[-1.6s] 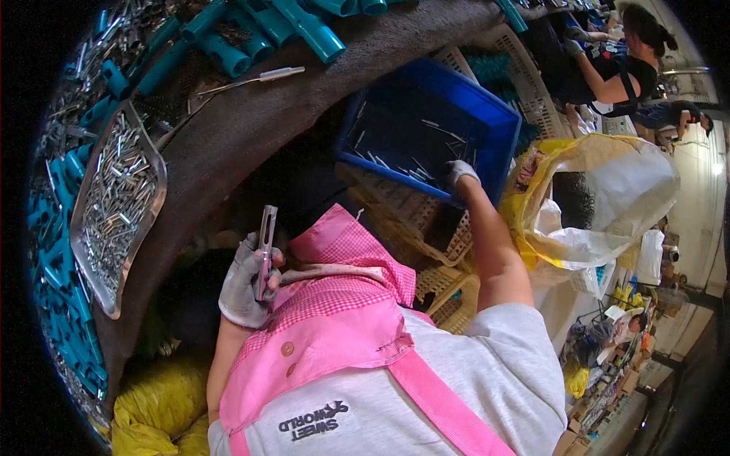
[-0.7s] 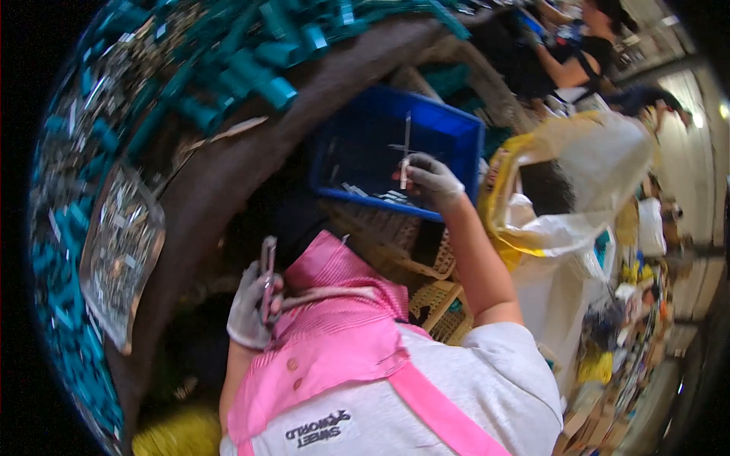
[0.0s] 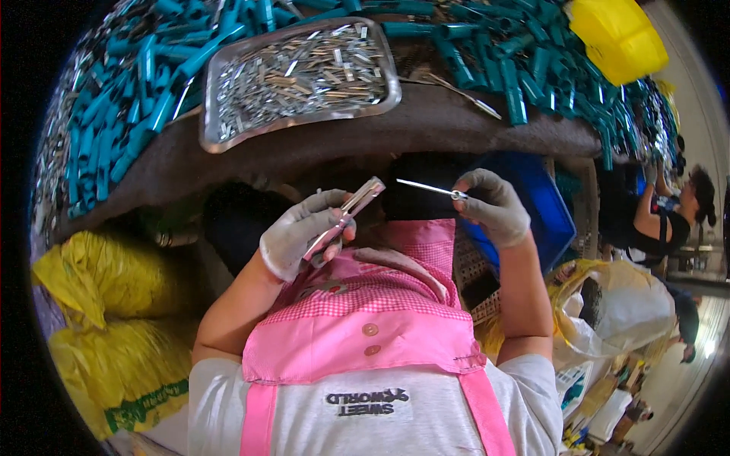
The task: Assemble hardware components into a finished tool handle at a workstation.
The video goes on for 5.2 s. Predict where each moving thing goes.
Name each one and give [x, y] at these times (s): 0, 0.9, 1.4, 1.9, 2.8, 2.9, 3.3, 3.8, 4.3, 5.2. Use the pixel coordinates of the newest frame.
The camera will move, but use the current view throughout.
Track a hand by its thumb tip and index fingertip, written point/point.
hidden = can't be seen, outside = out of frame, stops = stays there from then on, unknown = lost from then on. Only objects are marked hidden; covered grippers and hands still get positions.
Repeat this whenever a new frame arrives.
slotted silver metal tube: [346, 217] [337, 231] [330, 234] [326, 234] [341, 236] [341, 237] [343, 237] [350, 240] [347, 240] [340, 235]
thin metal rod: [433, 189] [394, 215] [413, 203] [413, 197] [405, 210] [405, 210] [405, 209] [403, 216] [385, 214] [361, 216]
left hand: [336, 212]/[350, 199] [334, 228]/[355, 215] [329, 230]/[348, 218] [324, 228]/[344, 219] [340, 234]/[360, 223] [340, 234]/[361, 224] [340, 235]/[359, 224] [348, 236]/[366, 224] [346, 233]/[367, 223] [337, 229]/[355, 221]
right hand: [458, 207]/[460, 193] [431, 212]/[426, 200] [446, 204]/[442, 192] [445, 198]/[441, 186] [420, 214]/[413, 203] [420, 214]/[413, 203] [419, 215]/[411, 203] [407, 225]/[400, 211] [394, 216]/[387, 208] [372, 206]/[363, 201]

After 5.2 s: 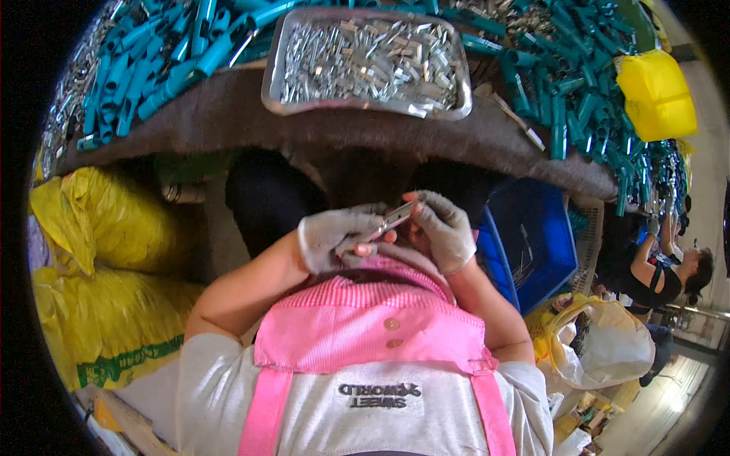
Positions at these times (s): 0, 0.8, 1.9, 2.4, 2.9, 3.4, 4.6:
slotted silver metal tube: [376, 228] [321, 186] [233, 172] [235, 163] [244, 177] [214, 173] [321, 221]
small coil spring: hidden hidden hidden hidden [247, 143] [221, 119] hidden
teal slotted plastic sleeve: hidden [231, 17] [231, 17] [231, 17] [231, 17] [216, 27] [370, 196]
left hand: [376, 222]/[392, 217] [314, 188]/[324, 172] [226, 183]/[235, 165] [224, 157]/[237, 142] [232, 178]/[240, 169] [202, 176]/[213, 165] [336, 183]/[352, 199]
right hand: [415, 205]/[404, 199] [456, 42]/[454, 30] outside [303, 27]/[302, 38] [233, 126]/[242, 132] [240, 42]/[209, 23] [394, 159]/[381, 177]

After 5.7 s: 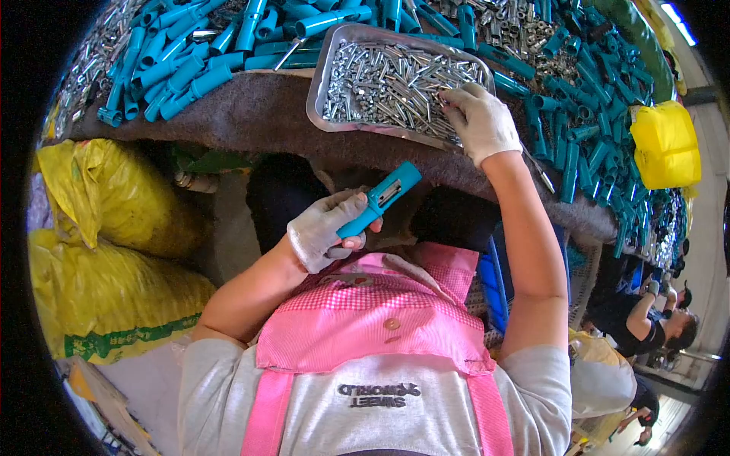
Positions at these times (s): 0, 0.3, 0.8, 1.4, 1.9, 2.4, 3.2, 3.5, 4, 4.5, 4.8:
slotted silver metal tube: [356, 225] [349, 220] [363, 221] [374, 227] [318, 237] [319, 226] [311, 228] [309, 228] [304, 226] [315, 221] [315, 222]
teal slotted plastic sleeve: [380, 199] [371, 187] [383, 192] [395, 194] [316, 171] [318, 157] [330, 155] [302, 163] [294, 159] [316, 136] [325, 127]
left hand: [360, 194]/[371, 207] [354, 185]/[369, 194] [367, 199]/[379, 190] [377, 254]/[372, 198] [305, 169]/[326, 178] [305, 158]/[330, 163] [334, 180]/[330, 160] [297, 163]/[317, 158] [277, 152]/[314, 145] [305, 134]/[348, 115] [312, 125]/[359, 116]
right hand: [451, 106]/[448, 95] [435, 151]/[433, 137] [393, 208]/[396, 199] [393, 206]/[393, 187] [368, 96]/[371, 88] [385, 93]/[389, 84] [351, 169]/[350, 163] [362, 90]/[360, 81] [374, 84]/[379, 71] [397, 100]/[392, 93] [360, 137]/[368, 122]

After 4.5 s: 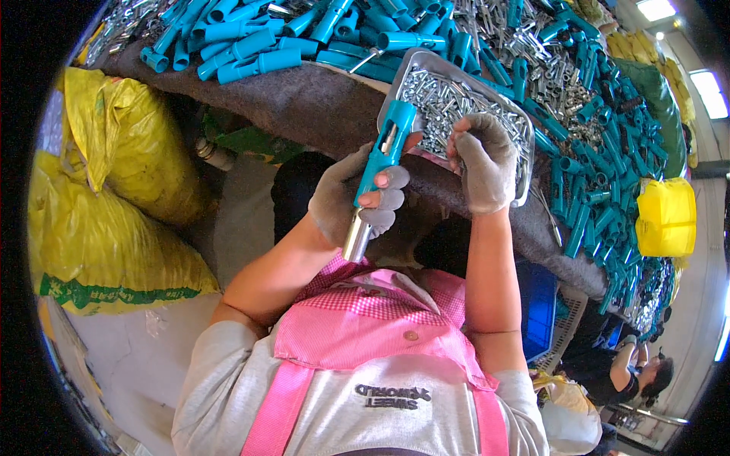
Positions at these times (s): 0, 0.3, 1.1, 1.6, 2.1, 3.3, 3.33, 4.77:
slotted silver metal tube: [360, 230] [366, 232] [365, 248] [375, 268] [376, 217] hidden hidden hidden
teal slotted plastic sleeve: [386, 152] [401, 147] [407, 185] [426, 213] [378, 150] [407, 167] [411, 172] [419, 217]
black ribbed grip sleeve: hidden hidden hidden hidden hidden [489, 144] [491, 148] [448, 205]
left hand: [370, 146]/[416, 140] [385, 140]/[432, 146] [391, 164]/[435, 187] [413, 188]/[449, 219] [359, 154]/[398, 147] [397, 190]/[389, 158] [401, 193]/[394, 161] [437, 230]/[439, 189]
right hand: [456, 138]/[455, 130] [423, 164]/[433, 152] [426, 199]/[396, 175] [441, 229]/[413, 200] [361, 238]/[376, 211] [500, 168]/[509, 115] [501, 177]/[507, 120] [524, 155]/[528, 149]

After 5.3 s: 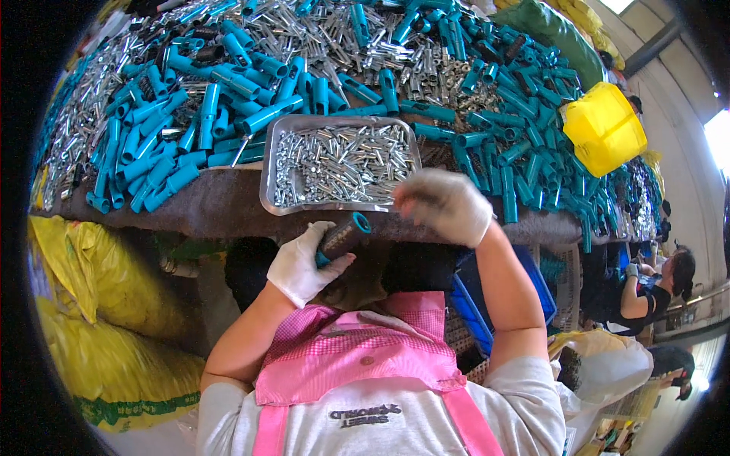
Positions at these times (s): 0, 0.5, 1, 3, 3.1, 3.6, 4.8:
teal slotted plastic sleeve: [324, 258] [289, 235] hidden [253, 119] [248, 121] hidden [346, 338]
black ribbed grip sleeve: [343, 236] [313, 211] [236, 85] [238, 92] [234, 90] [255, 172] [368, 335]
teal pistol-grip handle: hidden hidden hidden [422, 72] [416, 96] [462, 202] [420, 308]
left hand: [349, 259]/[332, 226] [314, 226]/[315, 206] [252, 90]/[246, 89] [247, 105]/[251, 97] [245, 97]/[250, 97] [274, 193]/[271, 177] [363, 360]/[381, 338]
right hand: [416, 196]/[404, 185] [394, 150]/[372, 132] [515, 79]/[524, 72] [427, 81]/[420, 60] [423, 104]/[412, 80] [469, 187]/[439, 164] [422, 320]/[408, 311]

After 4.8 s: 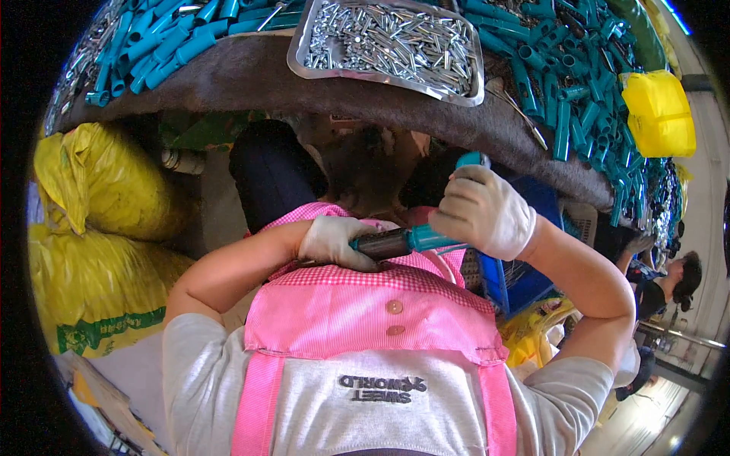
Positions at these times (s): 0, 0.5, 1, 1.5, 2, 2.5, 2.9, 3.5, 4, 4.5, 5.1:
slotted silver metal tube: hidden hidden hidden hidden [246, 133] outside outside [386, 86] [414, 130] [412, 160] [406, 169]
teal slotted plastic sleeve: [358, 244] [348, 213] [341, 205] [334, 197] [308, 126] [277, 26] [274, 16] [360, 114] [363, 140] [362, 164] [363, 174]
black ribbed grip sleeve: [386, 244] [379, 206] [386, 201] [360, 181] [370, 165] [346, 99] [325, 75] hidden hidden hidden hidden
teal pistol-grip handle: [454, 222] [465, 197] [477, 191] [445, 129] [441, 203] [403, 180] [380, 122] [307, 165] [267, 151] [246, 164] [227, 162]
silver metal nozzle fitting: hidden hidden hidden hidden hidden hidden hidden [530, 9] [469, 107] [460, 155] [447, 168]
teal slotted plastic sleeve: [496, 12] [496, 12] [496, 12] [496, 12] [496, 12] [496, 12] [496, 12] [494, 15] [443, 12] stops
left hand: [375, 274]/[398, 250] [361, 219]/[370, 180] [369, 219]/[374, 185] [360, 207]/[360, 168] [332, 154]/[348, 141] [287, 2]/outside [286, 4]/[294, 11] [373, 95]/[388, 104] [393, 148]/[404, 131] [386, 178]/[393, 158] [375, 186]/[385, 157]
right hand: [453, 237]/[440, 222] [501, 133]/[480, 112] [536, 130]/[502, 85] [496, 157]/[482, 117] [425, 185]/[403, 178] [397, 157]/[359, 150] [378, 152]/[362, 105] [534, 13]/[533, 7] [473, 113]/[458, 87] [461, 172]/[447, 143] [446, 181]/[441, 140]

